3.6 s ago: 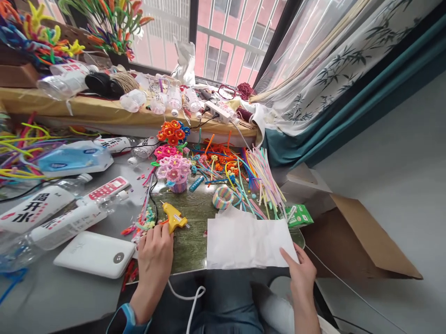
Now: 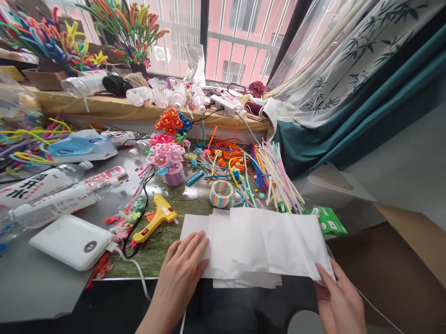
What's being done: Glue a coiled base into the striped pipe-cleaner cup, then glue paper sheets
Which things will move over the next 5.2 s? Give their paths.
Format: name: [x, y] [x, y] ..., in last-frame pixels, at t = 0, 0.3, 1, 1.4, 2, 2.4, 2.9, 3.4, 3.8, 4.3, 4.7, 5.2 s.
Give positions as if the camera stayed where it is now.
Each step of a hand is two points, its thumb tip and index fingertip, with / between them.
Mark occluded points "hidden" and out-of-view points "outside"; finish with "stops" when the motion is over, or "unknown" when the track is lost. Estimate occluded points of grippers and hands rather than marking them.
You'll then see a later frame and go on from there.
yellow hot glue gun: [161, 213] [161, 213] [161, 213] [163, 209] [207, 228] [215, 219] [215, 220] [215, 224] [214, 233] [212, 248] [213, 259] [199, 244]
long glued white paper strip: [279, 243] [277, 248] [275, 245] [280, 244] [284, 242] [289, 241] [289, 240] [290, 241] [289, 241] [289, 242] stops
left hand: [202, 256]/[210, 241] [196, 255]/[204, 240] [156, 232]/[151, 220] [157, 220]/[154, 216] [213, 235]/[205, 243] [219, 227]/[200, 238] [217, 227]/[203, 238] [217, 232]/[201, 243] [216, 239]/[201, 254] [213, 257]/[207, 271] [213, 266]/[211, 276] [194, 251]/[191, 241]
right hand: [317, 261]/[319, 250] [315, 265]/[319, 260] [250, 271]/[249, 250] [263, 265]/[255, 252] [265, 261]/[257, 243] [268, 255]/[260, 240] [270, 254]/[263, 239] [270, 253]/[263, 240] [269, 254]/[263, 240] [270, 256]/[263, 244] stops

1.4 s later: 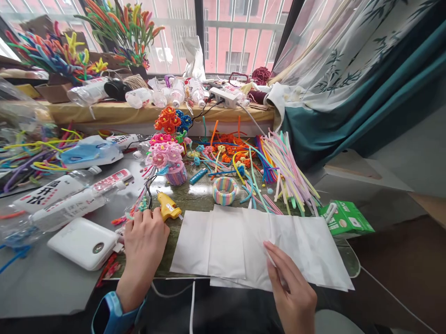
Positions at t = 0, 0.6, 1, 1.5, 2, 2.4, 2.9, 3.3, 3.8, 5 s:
yellow hot glue gun: [167, 208] [210, 227] [218, 218] [218, 218] [218, 223] [217, 232] [215, 248] [216, 260] [201, 244] [192, 224]
long glued white paper strip: [289, 243] [295, 241] [300, 240] [300, 240] [301, 240] [300, 240] [300, 241] [301, 243] [301, 244] [289, 243]
stack of white paper sheets: [215, 244] [215, 244] [215, 244] [215, 244] [215, 244] [215, 244] [215, 244] [215, 244] [215, 244] [223, 236]
left hand: [160, 220]/[158, 215] [215, 236]/[207, 243] [221, 226]/[201, 238] [219, 226]/[204, 238] [220, 231]/[202, 243] [218, 239]/[202, 255] [215, 257]/[211, 271] [215, 267]/[215, 277] [195, 252]/[194, 240] [225, 260]/[235, 247]
right hand: [271, 266]/[262, 252] [272, 261]/[264, 242] [276, 255]/[268, 239] [279, 254]/[270, 238] [278, 254]/[270, 239] [277, 254]/[271, 239] [279, 257]/[270, 243] [278, 256]/[270, 244] [278, 257]/[270, 244] [265, 271]/[254, 252]

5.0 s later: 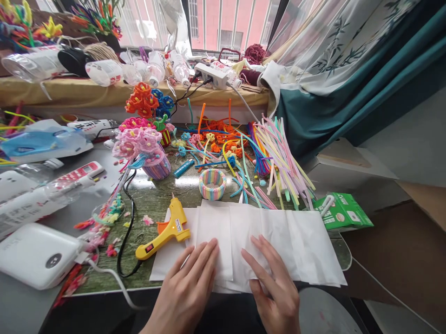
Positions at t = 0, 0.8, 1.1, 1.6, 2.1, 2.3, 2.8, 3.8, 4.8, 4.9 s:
long glued white paper strip: [282, 243] [282, 244] [281, 243] [279, 244] [278, 245] [278, 245] [276, 245] [276, 244] [271, 250] [272, 251]
left hand: [210, 268]/[222, 250] [209, 270]/[220, 251] [210, 269]/[221, 250] [209, 269]/[221, 250] [211, 270]/[221, 250] [210, 268]/[221, 250] [237, 256]/[234, 229] [239, 257]/[236, 228] [233, 296]/[238, 272] [217, 289]/[227, 271]
right hand: [255, 275]/[243, 256] [252, 274]/[237, 254] [251, 272]/[234, 254] [247, 271]/[231, 254] [237, 293]/[229, 256] [239, 287]/[228, 256] [238, 284]/[230, 258] [236, 284]/[230, 252] [232, 257]/[230, 229] [227, 246]/[224, 218]

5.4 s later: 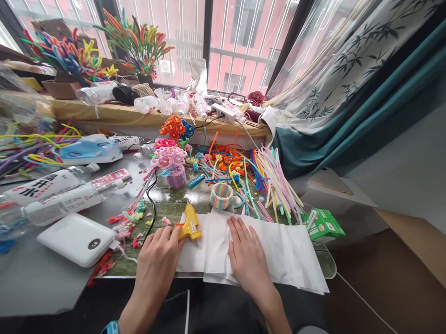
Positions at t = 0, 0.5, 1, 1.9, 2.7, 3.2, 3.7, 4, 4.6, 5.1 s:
yellow hot glue gun: [190, 225] [172, 215] stops
long glued white paper strip: [265, 251] [264, 250] [265, 248] [335, 237] [296, 243] [294, 244] [295, 243] [293, 247] [294, 244] [296, 242]
stack of white paper sheets: [215, 247] [215, 247] [215, 247] [215, 247] [215, 247] [238, 247] [228, 251] [223, 247] [225, 241] [225, 238]
left hand: [182, 235]/[181, 230] [166, 227]/[164, 223] [167, 226]/[161, 220] [167, 226]/[160, 221] [169, 224]/[162, 218] [221, 263]/[220, 246] [212, 259]/[208, 240] [205, 263]/[199, 242] [241, 278]/[246, 264] [225, 261]/[233, 248]
right hand: [233, 241]/[227, 221] [225, 270]/[225, 243] [246, 268]/[248, 247] [390, 272]/[427, 262] [303, 272]/[286, 253] [283, 262]/[276, 251] [274, 263]/[266, 250] [238, 268]/[233, 247] [264, 267]/[259, 248] [290, 261]/[286, 246]

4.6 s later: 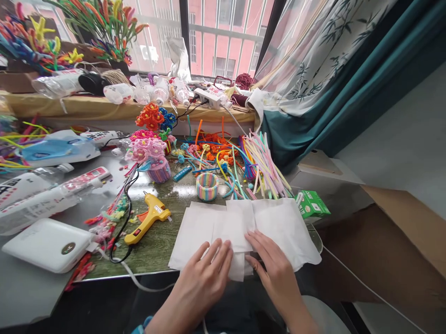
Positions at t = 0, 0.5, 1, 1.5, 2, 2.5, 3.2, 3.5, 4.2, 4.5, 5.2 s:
yellow hot glue gun: [153, 213] [153, 213] [153, 213] [153, 213] [153, 209] [152, 211] [177, 234] [178, 236] [177, 235] [177, 234] [200, 212]
stack of white paper sheets: [208, 234] [207, 231] [198, 241] [200, 237] [203, 239] stops
left hand: [226, 268]/[232, 253] [210, 253]/[220, 239] [200, 269]/[213, 245] [190, 260]/[213, 240] [159, 230]/[154, 214] [147, 223]/[140, 221] [164, 247]/[168, 234] [167, 249]/[168, 234] [166, 249]/[167, 234] [165, 248]/[169, 234] [202, 223]/[195, 235]
right hand: [250, 255]/[245, 237] [274, 246]/[270, 232] [252, 251]/[244, 235] [247, 256]/[234, 245] [247, 257]/[233, 247] [252, 256]/[238, 246] [252, 257]/[239, 248] [246, 258]/[232, 247] [243, 260]/[230, 249] [241, 258]/[230, 247] [253, 245]/[249, 248]

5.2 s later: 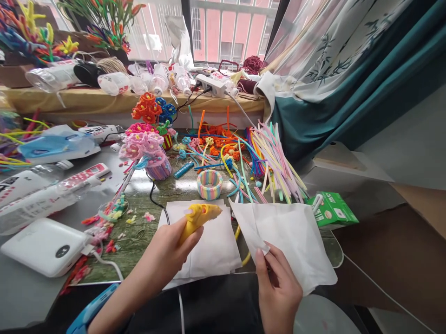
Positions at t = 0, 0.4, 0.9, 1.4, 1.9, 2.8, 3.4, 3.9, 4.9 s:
yellow hot glue gun: [199, 217] [200, 215] [201, 218] [200, 228] [197, 242] [169, 239] [177, 234] stops
long glued white paper strip: [287, 239] [287, 238] [287, 239] [285, 239] [286, 240] [284, 245] [277, 246] stops
left hand: [202, 229]/[193, 242] [202, 226]/[192, 241] [202, 231]/[192, 243] [202, 243]/[187, 256] [199, 259]/[183, 276] [166, 254]/[166, 241] [171, 250]/[168, 232] stops
right hand: [260, 255]/[255, 257] [257, 257]/[251, 259] [257, 258]/[252, 260] [258, 258]/[252, 258] [258, 261]/[252, 261] [254, 266]/[246, 256] [240, 269]/[234, 246] [244, 255]/[241, 228] [219, 239]/[214, 216]

